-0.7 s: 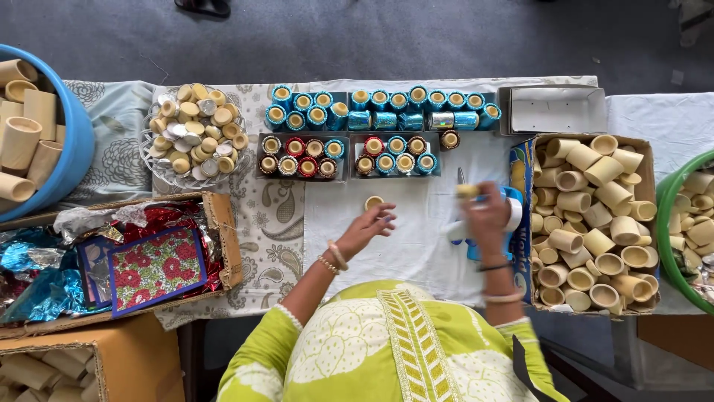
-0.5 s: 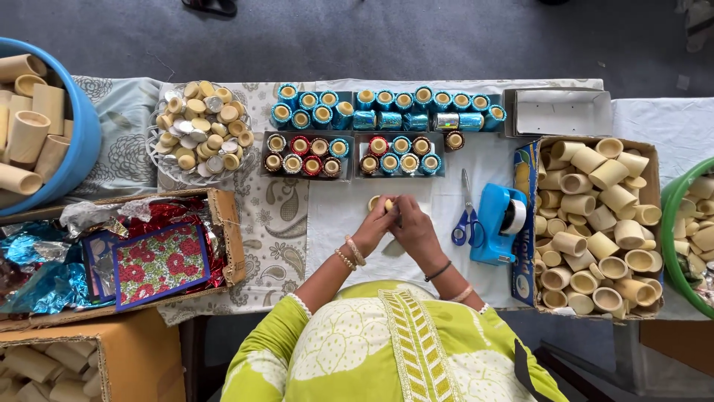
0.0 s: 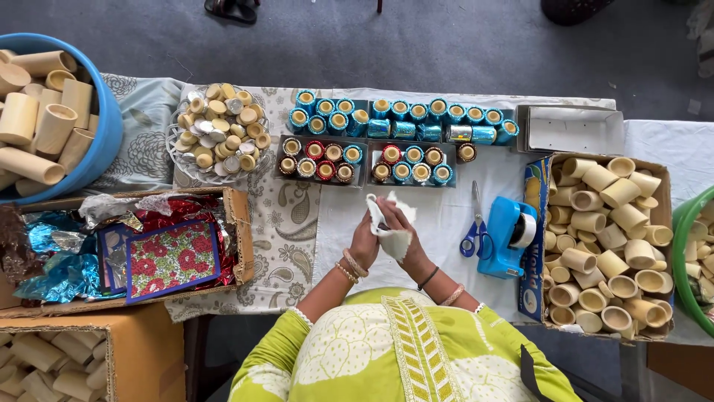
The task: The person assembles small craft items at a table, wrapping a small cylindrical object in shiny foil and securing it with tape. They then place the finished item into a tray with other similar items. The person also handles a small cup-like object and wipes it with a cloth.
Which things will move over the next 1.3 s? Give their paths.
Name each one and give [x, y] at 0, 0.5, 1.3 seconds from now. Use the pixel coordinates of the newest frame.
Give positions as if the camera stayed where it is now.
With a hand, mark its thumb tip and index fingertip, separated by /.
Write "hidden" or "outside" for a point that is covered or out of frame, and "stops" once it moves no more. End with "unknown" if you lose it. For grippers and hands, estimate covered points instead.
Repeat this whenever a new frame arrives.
left hand: [377, 216]/[385, 200] [381, 211]/[391, 209] [387, 227]/[384, 230]
right hand: [380, 228]/[379, 199] [388, 229]/[389, 208] [397, 244]/[400, 218]

